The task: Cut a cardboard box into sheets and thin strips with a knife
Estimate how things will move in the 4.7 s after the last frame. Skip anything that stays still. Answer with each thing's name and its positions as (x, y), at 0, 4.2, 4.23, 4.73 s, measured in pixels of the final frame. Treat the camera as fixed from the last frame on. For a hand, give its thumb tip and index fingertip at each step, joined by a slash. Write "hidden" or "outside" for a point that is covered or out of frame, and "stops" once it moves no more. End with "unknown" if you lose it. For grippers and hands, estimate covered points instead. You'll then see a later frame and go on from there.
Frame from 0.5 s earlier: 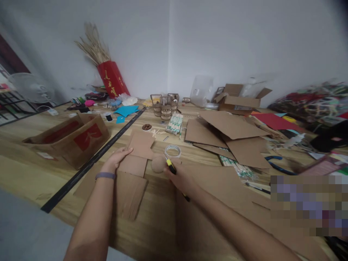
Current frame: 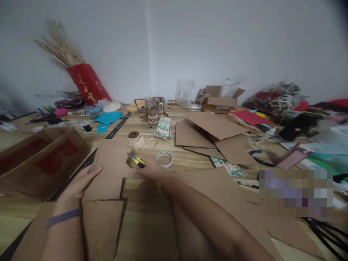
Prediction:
yellow and black utility knife: (141, 163) (202, 167) (206, 170) (206, 170)
small angular cardboard sheet: (294, 233) (294, 233) (294, 233) (253, 209)
right hand: (135, 171)/(138, 168) (205, 181)/(206, 178) (211, 186)/(213, 183) (265, 233)/(260, 208)

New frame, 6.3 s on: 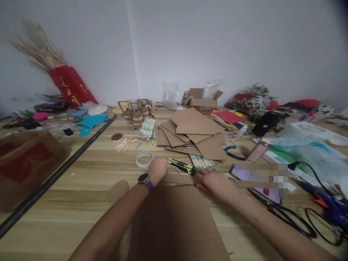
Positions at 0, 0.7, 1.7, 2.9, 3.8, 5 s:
large rectangular cardboard sheet: (175, 228) (175, 228) (176, 239) (174, 222) (177, 214) (216, 224)
long cardboard strip with black print: (188, 180) (187, 177) (247, 236) (184, 177) (191, 187) (191, 187)
cardboard strip with white and green backing: hidden hidden hidden hidden (193, 188) (253, 248)
round cardboard disc: (154, 187) (154, 187) (123, 190) (99, 175) stops
thin white tape roll: (170, 169) (148, 157) (145, 153) stops
left hand: (169, 167)/(167, 162) (150, 162)/(145, 149) (124, 194)/(126, 182) (152, 244)/(166, 236) (153, 237)/(155, 206) outside/(180, 219)
right hand: (199, 183)/(198, 181) (216, 185)/(211, 183) outside/(191, 260) (193, 182)/(195, 178) (208, 197)/(208, 196) outside/(253, 253)

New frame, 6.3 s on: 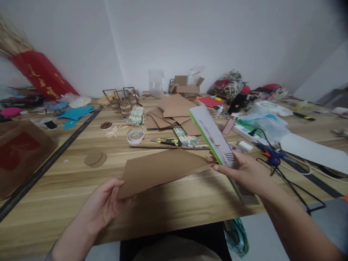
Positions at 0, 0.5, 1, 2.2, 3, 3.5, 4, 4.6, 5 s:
large rectangular cardboard sheet: (163, 170) (129, 188) (158, 189) (177, 193) (178, 188) (172, 197) (167, 170) (167, 176) (167, 182)
cardboard strip with white and green backing: (222, 151) (202, 148) (222, 157) (194, 145) (183, 180) (184, 192) (174, 168) (173, 176) (174, 179)
left hand: (128, 184)/(131, 171) (106, 206)/(110, 198) (130, 168)/(132, 164) (164, 221)/(177, 210) (154, 189)/(152, 178) (156, 186)/(152, 178) (147, 162)/(140, 154) (148, 184)/(148, 173) (146, 168)/(137, 159)
right hand: (212, 166)/(210, 158) (194, 147)/(187, 144) (214, 164)/(208, 164) (198, 152)/(195, 153) (188, 170)/(189, 160) (193, 182)/(191, 171) (182, 168)/(179, 159) (182, 171)/(179, 165) (164, 141)/(164, 137)

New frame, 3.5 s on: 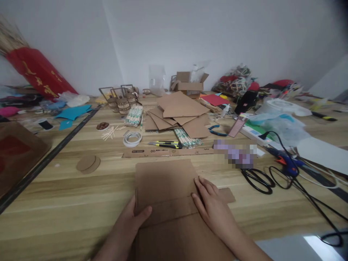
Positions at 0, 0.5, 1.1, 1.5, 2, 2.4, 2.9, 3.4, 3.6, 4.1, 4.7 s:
yellow and black utility knife: (166, 144) (166, 144) (166, 144) (160, 144) (194, 135) (192, 138) (200, 159) (202, 187) (206, 170) (205, 177) (205, 178)
large rectangular cardboard sheet: (171, 210) (166, 178) (166, 183) (166, 191) (166, 188) (166, 188) (173, 180) (168, 172) (168, 172) (171, 169) (171, 169)
cardboard strip with white and green backing: (185, 207) (174, 175) (173, 185) (174, 188) (175, 192) (173, 189) (178, 182) (177, 176) (179, 175) (177, 187) (177, 189)
left hand: (151, 202)/(149, 188) (143, 170)/(137, 159) (144, 194)/(145, 180) (142, 175)/(134, 164) (139, 177)/(133, 165) (141, 176)/(133, 166) (149, 202)/(145, 177) (153, 218)/(154, 183) (148, 208)/(150, 184) (142, 218)/(147, 197) (140, 206)/(150, 198)
right hand: (195, 193)/(194, 179) (183, 175)/(180, 165) (183, 179)/(179, 172) (164, 144)/(164, 139) (192, 139)/(191, 135) (190, 143)/(191, 138) (199, 167)/(197, 158) (203, 198)/(196, 182) (206, 176)/(199, 167) (208, 185)/(200, 176) (208, 185)/(199, 176)

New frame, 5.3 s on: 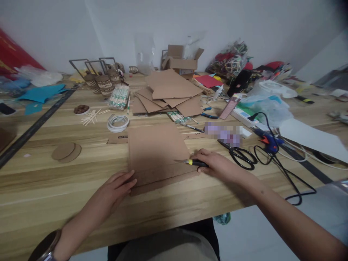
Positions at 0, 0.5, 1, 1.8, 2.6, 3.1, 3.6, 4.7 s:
yellow and black utility knife: (195, 162) (195, 162) (194, 161) (197, 158) (197, 160) (197, 160) (197, 159) (181, 142)
cardboard strip with white and green backing: (166, 173) (166, 172) (165, 170) (168, 169) (167, 170) (167, 170) (168, 167) (173, 167)
left hand: (126, 187)/(138, 182) (125, 190)/(139, 184) (133, 188)/(139, 180) (123, 184)/(138, 179) (121, 187)/(138, 180) (122, 186)/(138, 180) (148, 172)/(167, 173) (152, 169)/(175, 172)
right hand: (198, 168)/(189, 162) (198, 166)/(188, 159) (195, 168)/(188, 156) (199, 162)/(192, 155) (201, 164)/(193, 155) (200, 164)/(192, 156) (201, 164)/(192, 157) (196, 129)/(198, 128)

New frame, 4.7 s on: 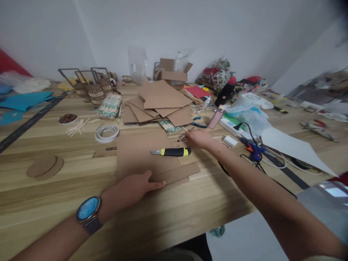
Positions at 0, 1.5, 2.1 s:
black and clear pen: (184, 139) (191, 173) (191, 172)
left hand: (141, 183)/(165, 185) (143, 191)/(155, 181) (140, 189)/(155, 183)
right hand: (186, 139)/(188, 137) (185, 177)/(185, 179) (185, 177)/(185, 180)

